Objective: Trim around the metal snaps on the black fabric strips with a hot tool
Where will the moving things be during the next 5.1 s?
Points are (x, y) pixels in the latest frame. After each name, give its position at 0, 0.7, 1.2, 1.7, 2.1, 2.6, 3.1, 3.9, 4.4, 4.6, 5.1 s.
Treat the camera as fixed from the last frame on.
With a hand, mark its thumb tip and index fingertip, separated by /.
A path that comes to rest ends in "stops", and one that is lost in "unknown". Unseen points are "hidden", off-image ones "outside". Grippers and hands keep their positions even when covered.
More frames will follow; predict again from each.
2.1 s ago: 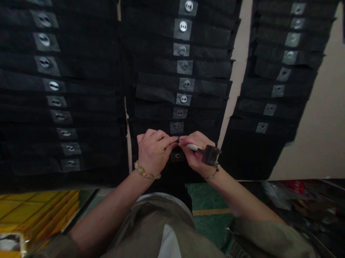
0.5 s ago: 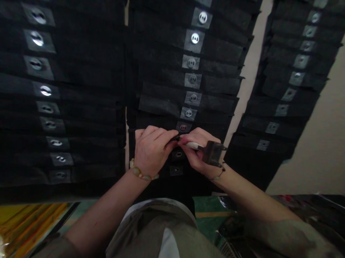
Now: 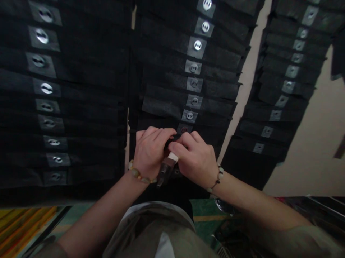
white-handled tool with two-pronged metal head: (169, 165) (230, 139) (217, 128) (197, 152) (241, 123) (214, 131) (183, 137) (248, 105) (193, 117) (206, 116) (258, 72)
left hand: (174, 142)/(176, 135) (184, 128)/(186, 127) (179, 130)/(182, 120) (178, 130)/(182, 123) (191, 113)/(192, 115) (186, 113)/(187, 112) (182, 117)/(186, 111) (195, 97)/(196, 100) (189, 102)/(192, 89) (187, 102)/(191, 92) (196, 73)/(198, 82)
right hand: (178, 146)/(171, 149) (195, 133)/(197, 134) (187, 128)/(188, 129) (187, 133)/(183, 135) (201, 120)/(207, 117) (191, 118)/(190, 118) (189, 117)/(182, 121) (205, 99)/(205, 99) (197, 96)/(189, 102) (200, 98)/(191, 103) (208, 80)/(214, 76)

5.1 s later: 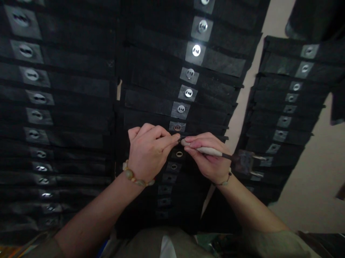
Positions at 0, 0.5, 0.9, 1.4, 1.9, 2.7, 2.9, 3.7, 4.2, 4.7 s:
white-handled tool with two-pronged metal head: (227, 156) (196, 171) (218, 161) (224, 148) (223, 140) (196, 152) (244, 110) (244, 109) (221, 112) (236, 104)
left hand: (175, 137)/(179, 139) (168, 141)/(173, 133) (171, 135)/(176, 130) (175, 125)/(178, 126) (172, 124)/(178, 126) (167, 128)/(173, 118) (179, 105)/(184, 106) (178, 104)/(184, 107) (172, 107)/(175, 101) (172, 108)/(176, 98)
right hand: (185, 147)/(189, 148) (175, 147)/(171, 148) (182, 145)/(179, 145) (183, 132)/(182, 133) (180, 132)/(181, 132) (178, 131)/(175, 132) (194, 114)/(199, 110) (189, 113)/(192, 109) (182, 109)/(180, 110) (187, 109)/(187, 105)

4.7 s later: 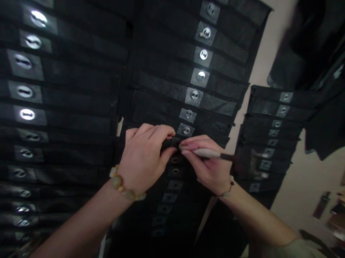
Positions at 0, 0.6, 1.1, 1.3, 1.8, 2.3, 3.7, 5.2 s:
white-handled tool with two-pronged metal head: (229, 157) (242, 148) (228, 143) (224, 134) (200, 148) (249, 117) (265, 89) (274, 59)
left hand: (170, 144)/(174, 136) (186, 129)/(188, 129) (182, 126)/(185, 124) (179, 128)/(183, 123) (179, 130)/(182, 124) (187, 110)/(188, 112) (195, 93)/(195, 92) (202, 76)/(202, 77)
right hand: (184, 151)/(185, 149) (198, 140)/(202, 136) (188, 134)/(188, 132) (188, 133)/(188, 133) (185, 132)/(182, 133) (202, 116)/(204, 114) (214, 96)/(214, 94) (223, 71)/(223, 71)

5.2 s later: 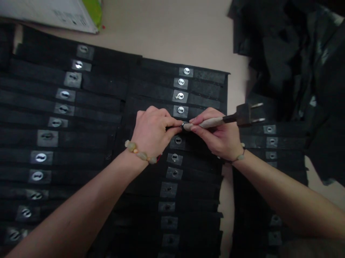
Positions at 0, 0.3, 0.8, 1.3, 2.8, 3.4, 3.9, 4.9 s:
white-handled tool with two-pronged metal head: (226, 120) (209, 108) (218, 112) (178, 107) (221, 98) (226, 93) (215, 93) (186, 87)
left hand: (180, 126)/(181, 125) (178, 126)/(182, 124) (179, 126)/(180, 124) (175, 130)/(176, 119) (178, 111)/(182, 107) (181, 110)/(180, 107) (178, 110)/(181, 109) (175, 112)/(174, 103)
right hand: (191, 127)/(192, 126) (184, 125)/(185, 125) (184, 123)/(186, 123) (174, 123)/(173, 122) (190, 108)/(191, 107) (196, 103)/(196, 104) (187, 106)/(188, 106) (178, 108)/(180, 109)

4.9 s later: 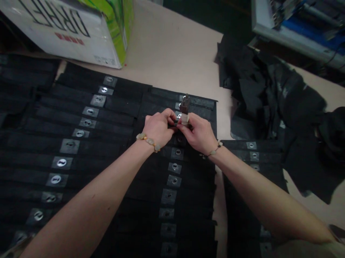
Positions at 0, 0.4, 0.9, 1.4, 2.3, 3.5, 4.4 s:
white-handled tool with two-pronged metal head: (185, 111) (215, 104) (186, 97) (176, 98) (203, 89) (196, 89) (214, 83)
left hand: (176, 129)/(175, 122) (180, 116)/(181, 114) (178, 117)/(178, 110) (176, 118)/(176, 112) (181, 106)/(182, 104) (178, 110)/(179, 102) (186, 95)/(187, 93)
right hand: (179, 126)/(180, 127) (191, 110)/(193, 109) (178, 112)/(179, 112) (175, 112)/(175, 110) (185, 101)/(187, 99) (183, 99)/(184, 97) (196, 89)/(198, 89)

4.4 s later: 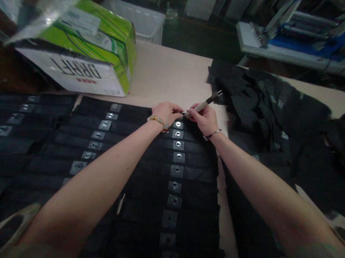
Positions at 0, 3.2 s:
white-handled tool with two-pronged metal head: (205, 104) (207, 133)
right hand: (189, 110)/(191, 110) (181, 136)/(181, 134)

